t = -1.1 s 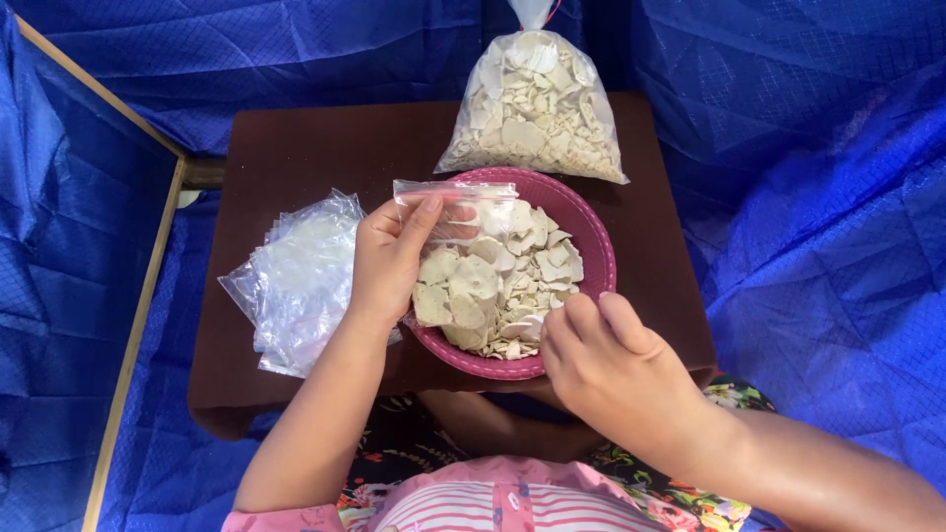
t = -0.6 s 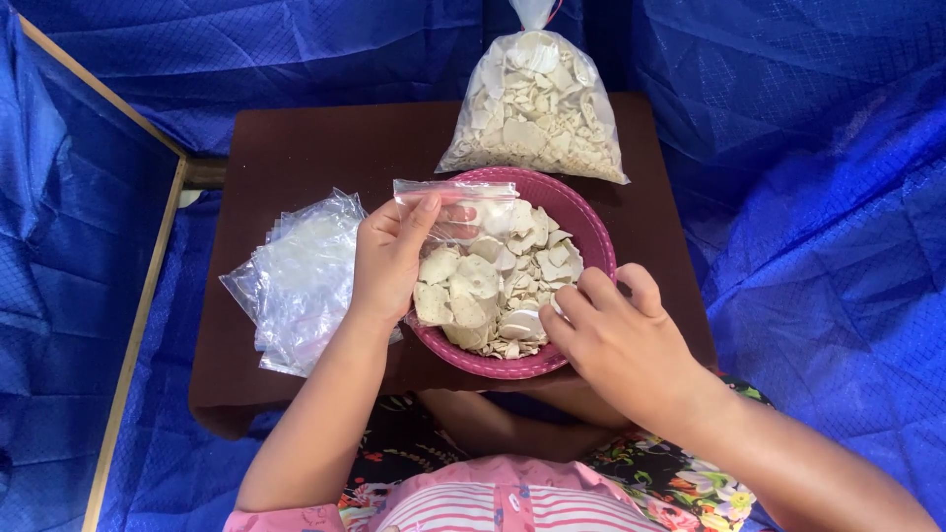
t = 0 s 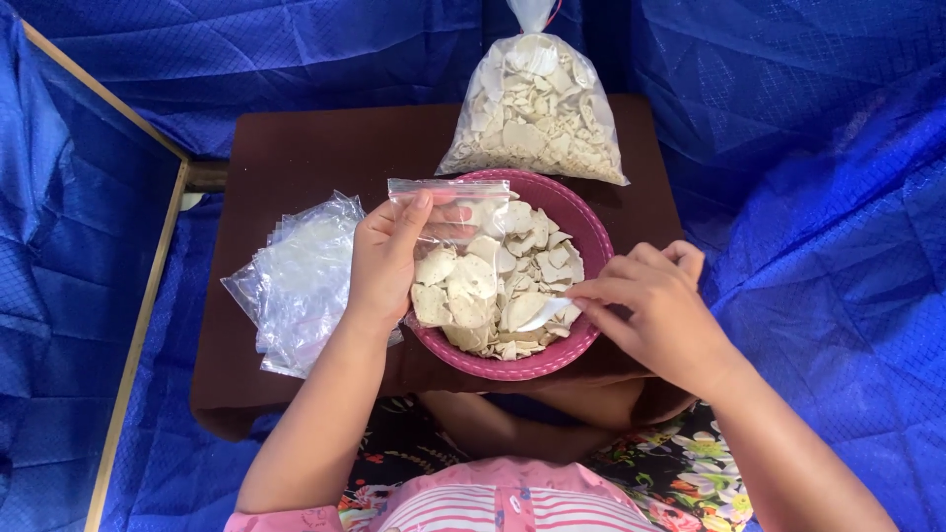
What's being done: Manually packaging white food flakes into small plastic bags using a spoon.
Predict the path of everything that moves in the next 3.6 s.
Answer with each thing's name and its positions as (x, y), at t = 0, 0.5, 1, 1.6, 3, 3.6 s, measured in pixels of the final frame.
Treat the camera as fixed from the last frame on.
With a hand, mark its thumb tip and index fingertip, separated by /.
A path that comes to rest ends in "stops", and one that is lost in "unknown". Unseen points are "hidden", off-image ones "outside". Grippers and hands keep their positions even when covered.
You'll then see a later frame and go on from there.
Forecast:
small clear zip bag with flakes: (452, 254) (455, 254) (464, 260) (480, 265) stops
white plastic spoon: (553, 309) (567, 280) (590, 255) (545, 176) (544, 187) (516, 217)
left hand: (427, 194)/(447, 199) (429, 194)/(446, 186) (458, 226)/(446, 174) (481, 233)/(478, 181) stops
right hand: (579, 303)/(576, 299) (597, 278)/(595, 274) (629, 257)/(620, 250) (585, 171)/(578, 169) (593, 184)/(578, 177) (545, 206)/(534, 201)

